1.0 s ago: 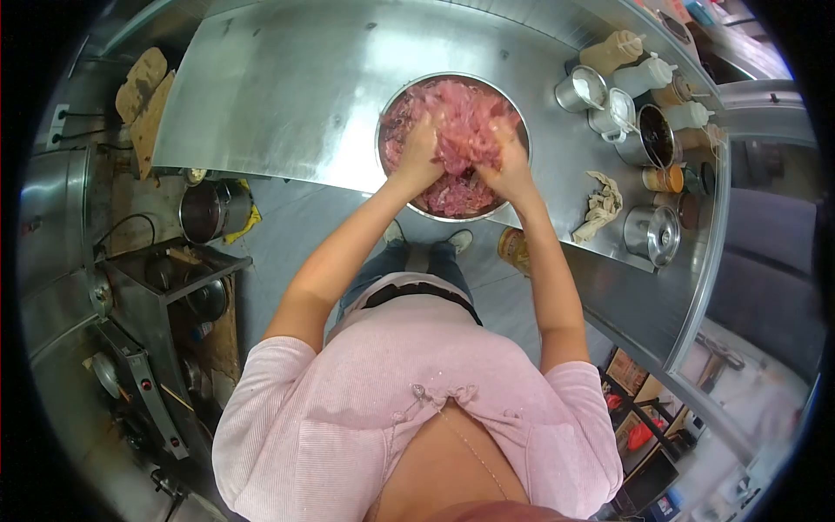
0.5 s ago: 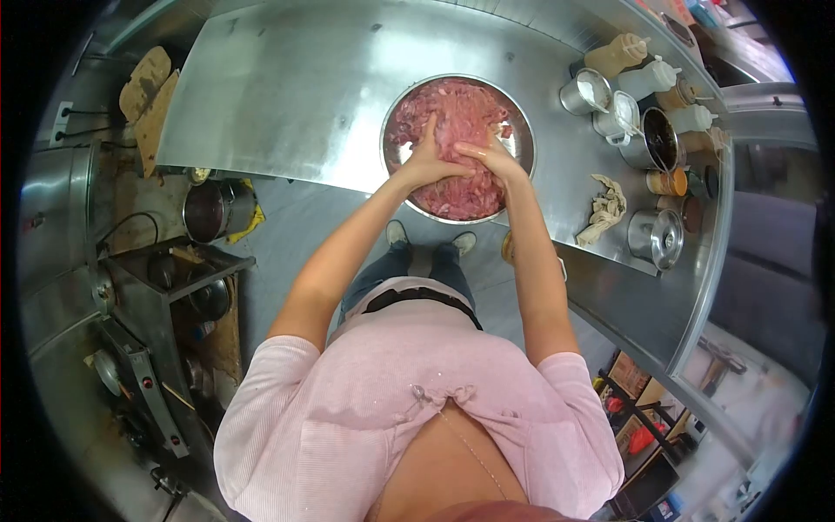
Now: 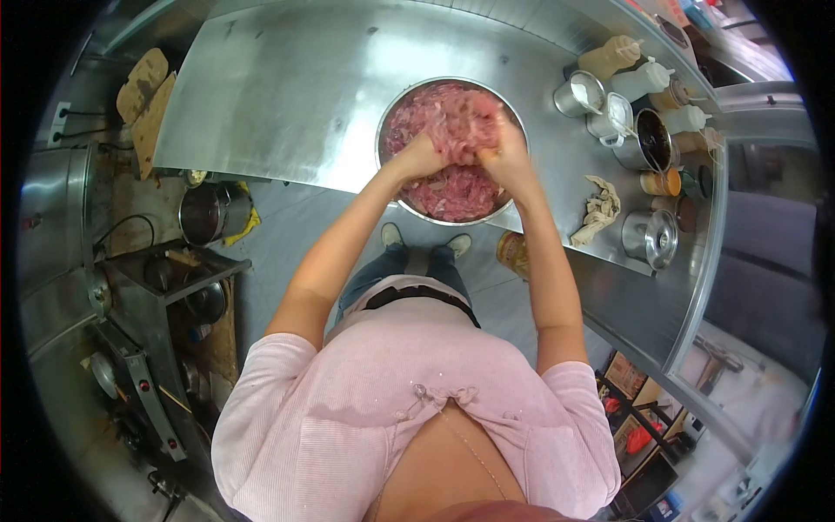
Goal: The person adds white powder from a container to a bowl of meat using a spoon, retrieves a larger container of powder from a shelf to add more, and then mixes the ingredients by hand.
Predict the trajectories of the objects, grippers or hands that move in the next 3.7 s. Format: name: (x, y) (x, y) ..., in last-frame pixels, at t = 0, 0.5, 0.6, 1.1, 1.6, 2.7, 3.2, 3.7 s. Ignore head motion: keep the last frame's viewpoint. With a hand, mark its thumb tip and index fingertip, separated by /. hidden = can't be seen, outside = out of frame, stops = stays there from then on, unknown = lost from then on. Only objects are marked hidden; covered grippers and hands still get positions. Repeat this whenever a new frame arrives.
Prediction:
left hand: (466, 156)/(471, 127) (468, 166)/(442, 120) (472, 167)/(465, 135) (421, 156)/(409, 127) (465, 152)/(455, 120) (467, 166)/(455, 112) (424, 202)/(422, 150) (457, 182)/(454, 145)
right hand: (476, 143)/(476, 112) (457, 138)/(468, 123) (458, 137)/(468, 119) (488, 160)/(499, 134) (467, 127)/(467, 107) (481, 165)/(474, 130) (485, 207)/(484, 154) (480, 163)/(489, 122)

